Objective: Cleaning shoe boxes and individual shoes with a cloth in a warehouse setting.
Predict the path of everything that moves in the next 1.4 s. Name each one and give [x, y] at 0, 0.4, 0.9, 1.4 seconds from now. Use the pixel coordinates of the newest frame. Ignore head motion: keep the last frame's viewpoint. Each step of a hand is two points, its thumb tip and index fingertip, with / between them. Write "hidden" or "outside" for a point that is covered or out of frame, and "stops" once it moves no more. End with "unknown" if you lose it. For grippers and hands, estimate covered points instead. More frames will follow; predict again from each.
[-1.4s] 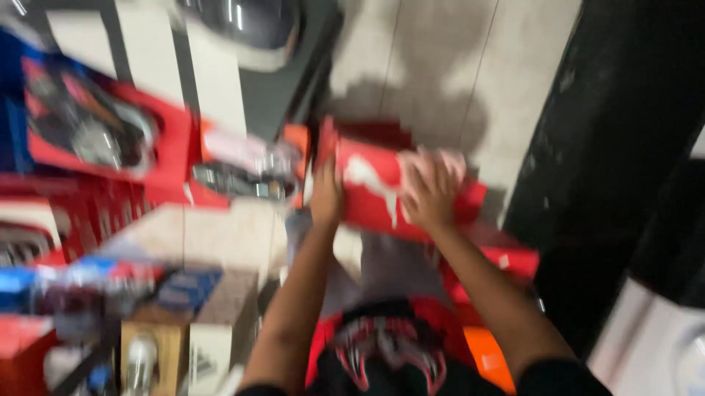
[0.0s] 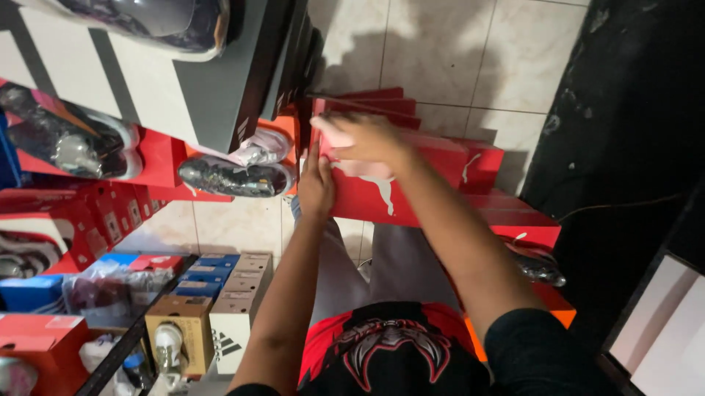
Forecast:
red Puma shoe box: [391, 178] [400, 177] [400, 180] [373, 171]
pink cloth: [352, 148] [407, 148] [374, 154] [353, 159]
left hand: [322, 158]/[315, 140] [332, 157]/[328, 141] [329, 158]/[324, 148] [299, 150]/[293, 136]
right hand: [330, 159]/[329, 120] [365, 167]/[382, 133] [355, 178]/[356, 148] [331, 195]/[331, 165]

